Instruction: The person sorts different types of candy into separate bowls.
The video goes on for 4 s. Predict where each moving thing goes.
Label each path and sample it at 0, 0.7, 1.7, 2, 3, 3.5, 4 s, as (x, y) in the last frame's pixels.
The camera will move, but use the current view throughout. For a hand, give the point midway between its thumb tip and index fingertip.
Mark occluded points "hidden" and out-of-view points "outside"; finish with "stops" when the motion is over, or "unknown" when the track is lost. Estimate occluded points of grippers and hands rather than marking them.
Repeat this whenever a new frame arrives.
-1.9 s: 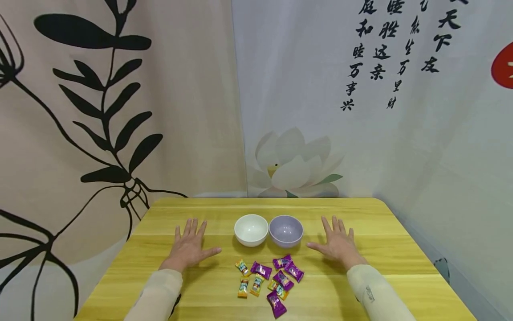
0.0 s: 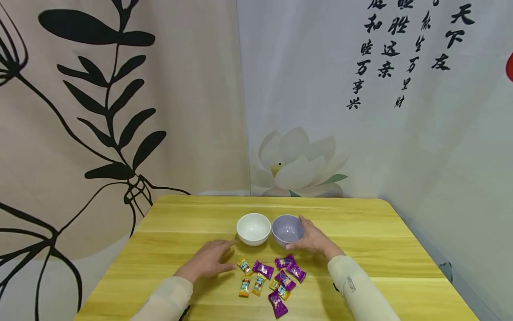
yellow wrapped candy: (244, 267) (245, 266) (238, 265) (242, 258) (267, 229) (289, 237) (289, 237)
left hand: (231, 253) (240, 261) (235, 267) (237, 261) (260, 231) (274, 229) (265, 230)

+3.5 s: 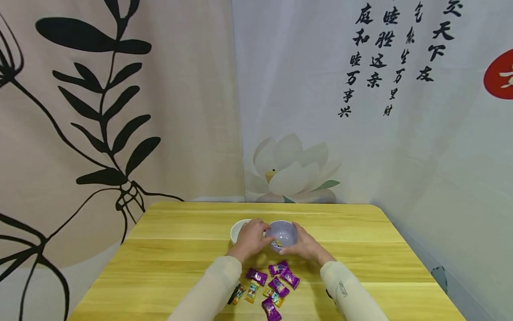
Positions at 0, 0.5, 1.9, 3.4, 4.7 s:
yellow wrapped candy: (238, 294) (238, 294) (239, 290) (233, 282) (253, 240)
left hand: (267, 234) (258, 235) (234, 289) (228, 286) (247, 243)

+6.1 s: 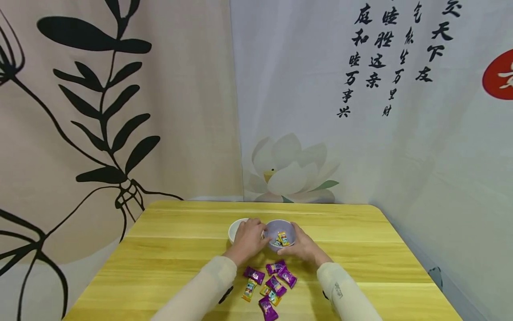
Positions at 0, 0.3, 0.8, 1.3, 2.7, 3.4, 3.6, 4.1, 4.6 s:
yellow wrapped candy: (249, 290) (249, 290) (249, 290) (249, 290) (243, 285) (240, 274) (241, 270) (251, 253) (262, 235)
left hand: (264, 235) (260, 236) (251, 246) (241, 266) (237, 288) (233, 277) (235, 273) (244, 255) (255, 239)

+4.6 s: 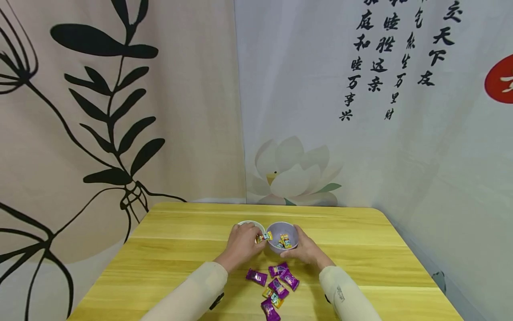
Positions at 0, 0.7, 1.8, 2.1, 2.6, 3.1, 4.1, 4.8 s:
yellow wrapped candy: (273, 298) (273, 298) (273, 298) (273, 298) (273, 298) (274, 299) (270, 292) (270, 269)
left hand: (258, 241) (267, 235) (265, 247) (261, 264) (261, 288) (265, 295) (260, 293) (260, 270)

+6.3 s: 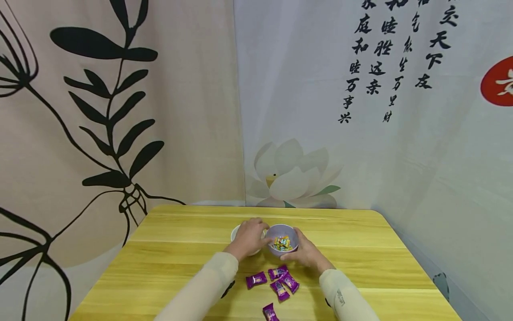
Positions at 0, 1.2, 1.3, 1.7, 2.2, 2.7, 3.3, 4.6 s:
purple wrapped candy: (271, 314) (271, 314) (271, 314) (271, 314) (271, 314) (271, 314) (271, 314) (273, 296)
left hand: (266, 234) (239, 233) (239, 234) (240, 236) stops
right hand: (282, 241) (282, 241) (282, 241) (283, 241) (288, 239) (286, 258) (268, 306) (268, 296)

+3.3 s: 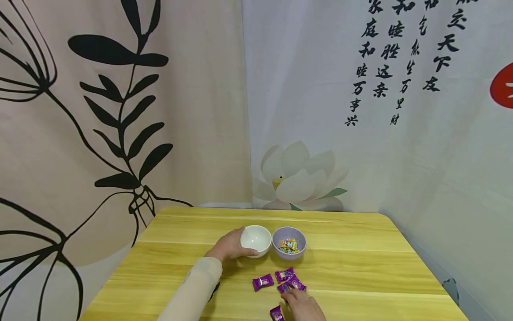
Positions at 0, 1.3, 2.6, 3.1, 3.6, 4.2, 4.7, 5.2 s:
purple wrapped candy: (277, 315) (280, 298) (265, 236) (255, 247) stops
right hand: (275, 308) (275, 298) (259, 238) (259, 236) (266, 234) (276, 236) (283, 239) (292, 249)

